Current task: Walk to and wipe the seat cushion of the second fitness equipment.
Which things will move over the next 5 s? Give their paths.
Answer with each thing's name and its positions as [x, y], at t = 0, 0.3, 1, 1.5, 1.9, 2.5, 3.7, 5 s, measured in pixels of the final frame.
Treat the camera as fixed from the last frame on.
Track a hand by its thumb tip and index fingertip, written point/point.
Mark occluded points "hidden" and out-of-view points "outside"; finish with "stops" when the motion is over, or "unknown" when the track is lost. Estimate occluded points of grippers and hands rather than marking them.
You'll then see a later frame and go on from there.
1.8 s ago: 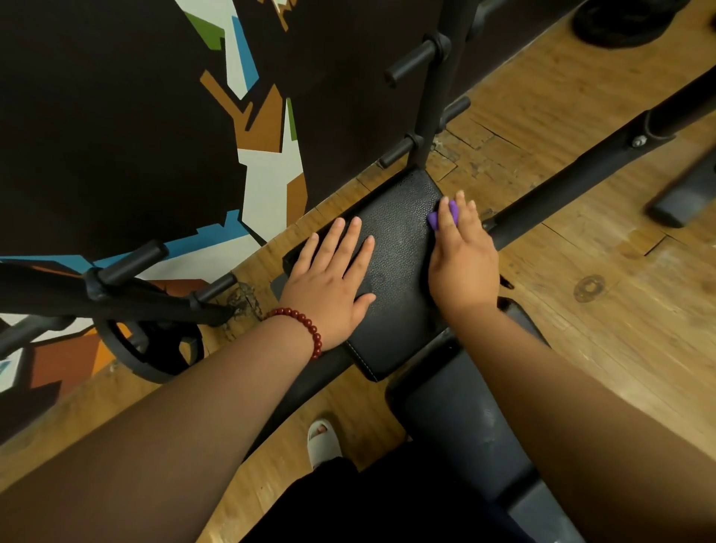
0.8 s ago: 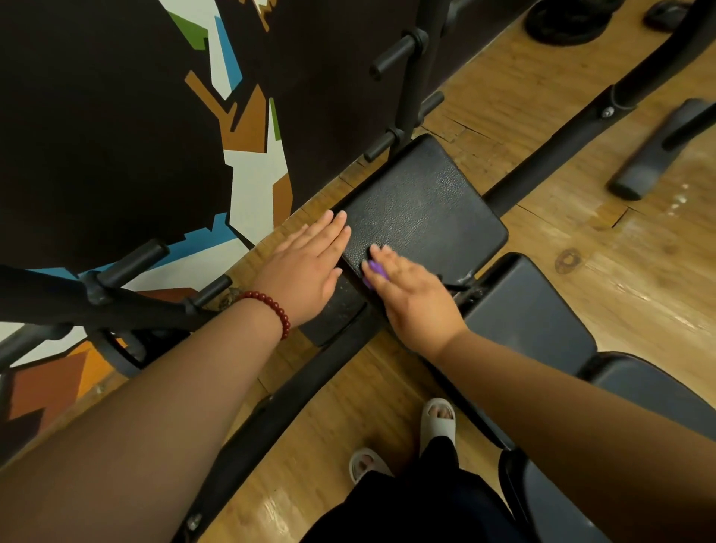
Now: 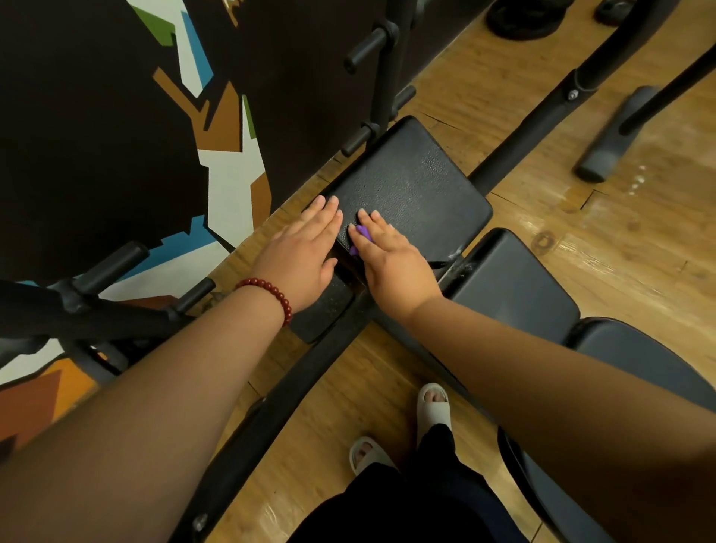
purple cloth with black trim: [361, 236] [375, 270] [382, 250] [428, 204] [424, 216] [405, 235] [451, 192] [457, 189]
left hand: [335, 250]/[339, 200] [334, 257]/[338, 203] [355, 264]/[341, 203] [376, 257]/[339, 200] [384, 258]/[339, 200] [384, 255]/[342, 200] [423, 262]/[365, 200] [431, 210]/[403, 159]
right hand: [367, 260]/[354, 225] [381, 294]/[368, 260] [385, 272]/[376, 240] [429, 218]/[432, 184] [422, 234]/[421, 205] [409, 252]/[401, 227] [454, 206]/[448, 183] [460, 205]/[453, 182]

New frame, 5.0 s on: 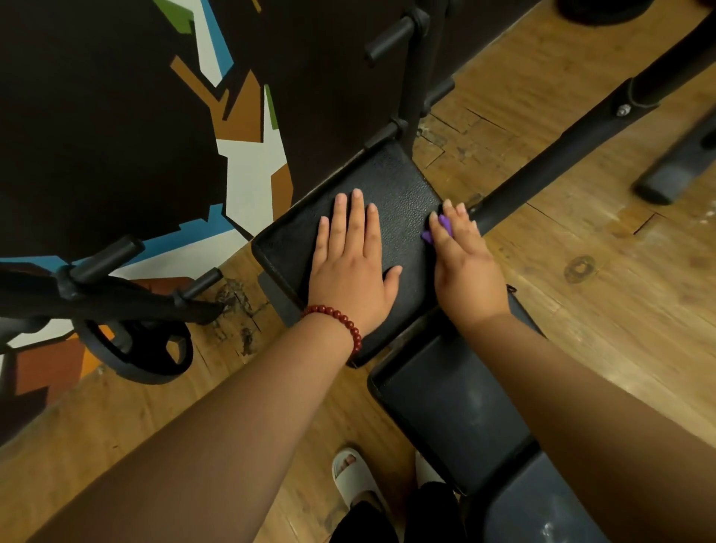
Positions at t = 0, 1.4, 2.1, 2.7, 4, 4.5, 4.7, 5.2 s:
purple cloth with black trim: [439, 228] [408, 151] [434, 171] [457, 189] hidden [403, 256] [368, 259] [284, 266]
left hand: [396, 256]/[367, 194] [411, 182]/[387, 135] [411, 185]/[388, 135] [415, 190]/[392, 140] [417, 238]/[406, 191] [361, 279]/[347, 228] [312, 285]/[286, 234] [246, 295]/[230, 252]
right hand: [438, 249]/[436, 219] [410, 156]/[400, 146] [423, 177]/[411, 163] [425, 177]/[415, 166] [461, 222]/[460, 209] [402, 262]/[408, 234] [365, 264]/[371, 234] [274, 267]/[265, 223]

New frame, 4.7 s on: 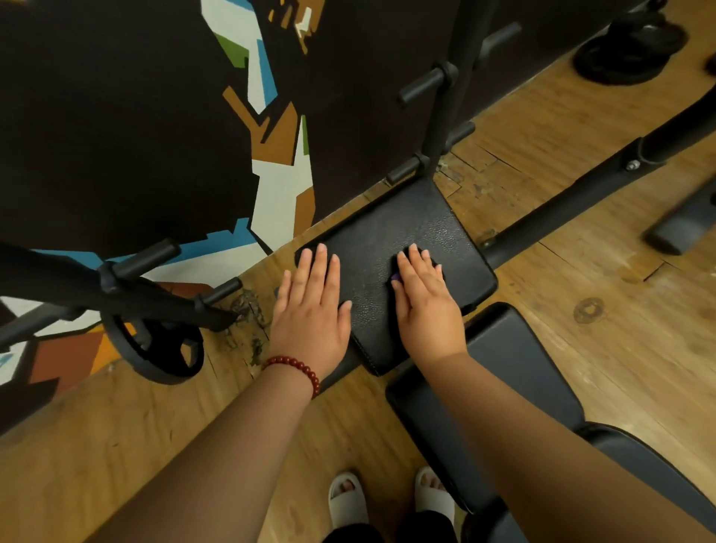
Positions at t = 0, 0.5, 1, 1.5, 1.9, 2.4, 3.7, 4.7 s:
purple cloth with black trim: [396, 277] [326, 276] [363, 263] [356, 283] [318, 299] [279, 306] [296, 267] [315, 296]
left hand: [346, 295]/[329, 249] [290, 298]/[279, 259] [366, 280]/[361, 251] [350, 273]/[349, 267] [294, 283]/[298, 265] [255, 281]/[261, 280] [294, 260]/[282, 245] [326, 291]/[290, 271]
right hand: [394, 281]/[400, 255] [319, 275]/[313, 237] [370, 269]/[378, 235] [360, 268]/[356, 263] [325, 263]/[312, 266] [308, 259]/[310, 248] [334, 263]/[330, 228] [339, 271]/[333, 238]

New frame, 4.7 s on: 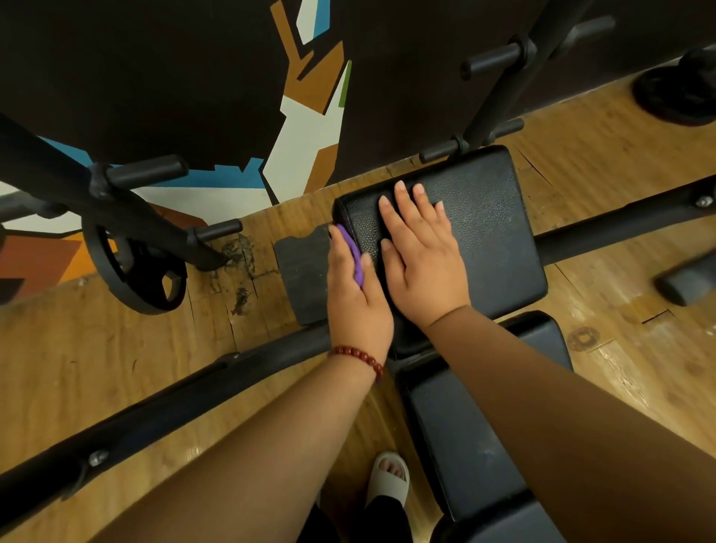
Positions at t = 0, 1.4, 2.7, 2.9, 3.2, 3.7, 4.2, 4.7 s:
purple cloth with black trim: [351, 255] [351, 262] [410, 381] [427, 385] [435, 407] [436, 420] [441, 416] [440, 399]
left hand: [367, 253]/[329, 220] [362, 260]/[333, 236] [454, 391]/[436, 344] [464, 399]/[457, 351] [465, 429]/[466, 380] [473, 436]/[467, 392] [485, 425]/[472, 379] [484, 408]/[469, 361]
right hand: [387, 234]/[387, 194] [404, 269]/[404, 225] [491, 348]/[505, 301] [494, 351]/[505, 303] [496, 351]/[505, 304] stops

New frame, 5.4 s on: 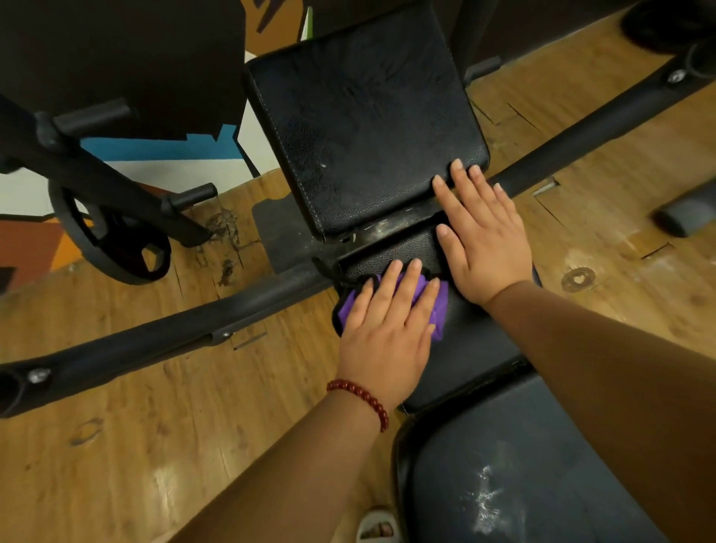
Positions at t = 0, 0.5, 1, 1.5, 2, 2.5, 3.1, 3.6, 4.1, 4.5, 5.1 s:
purple cloth with black trim: [392, 306] [396, 290] [412, 275] [419, 290] [412, 290] [419, 289] [445, 260] [444, 273] [443, 250] [453, 250] [467, 231]
left hand: [423, 321]/[421, 278] [425, 304]/[424, 257] [424, 289]/[412, 236] [424, 307]/[401, 258] [373, 268]/[368, 221] [387, 258]/[384, 217] [384, 261]/[383, 226] [386, 262]/[383, 226] [387, 265]/[382, 225] [389, 266]/[384, 226] [421, 268]/[413, 228]
right hand: [442, 218]/[442, 173] [443, 216]/[444, 174] [444, 215]/[444, 176] [436, 226]/[440, 179] [420, 302]/[424, 260] [426, 305]/[426, 263] [435, 276]/[420, 240] [444, 283]/[421, 246] [439, 262]/[421, 223] [446, 267]/[435, 225] [457, 248]/[455, 203]

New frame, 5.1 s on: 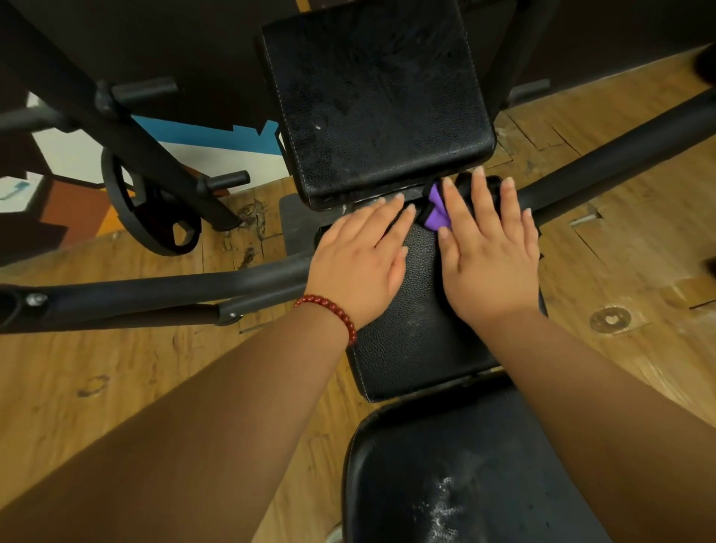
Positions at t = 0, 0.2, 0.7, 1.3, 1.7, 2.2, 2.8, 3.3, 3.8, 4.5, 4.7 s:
purple cloth with black trim: [459, 213] [473, 258] [480, 249] [487, 234] [495, 274] [490, 290] [501, 277] [499, 284] [466, 286] [407, 319] [405, 323]
left hand: [403, 244]/[402, 204] [421, 240]/[406, 189] [420, 245]/[415, 201] [426, 254]/[425, 206] [424, 257]/[418, 214] [406, 288]/[407, 241] [402, 287]/[407, 242] [401, 290]/[407, 246] [374, 271]/[395, 233] stops
right hand: [446, 229]/[450, 183] [457, 275]/[464, 230] [464, 267]/[476, 220] [469, 246]/[487, 201] [475, 284]/[492, 240] [468, 298]/[492, 252] [477, 274]/[510, 231] [474, 280]/[509, 239] [444, 294]/[471, 252] [388, 332]/[402, 288] [386, 335]/[392, 293]

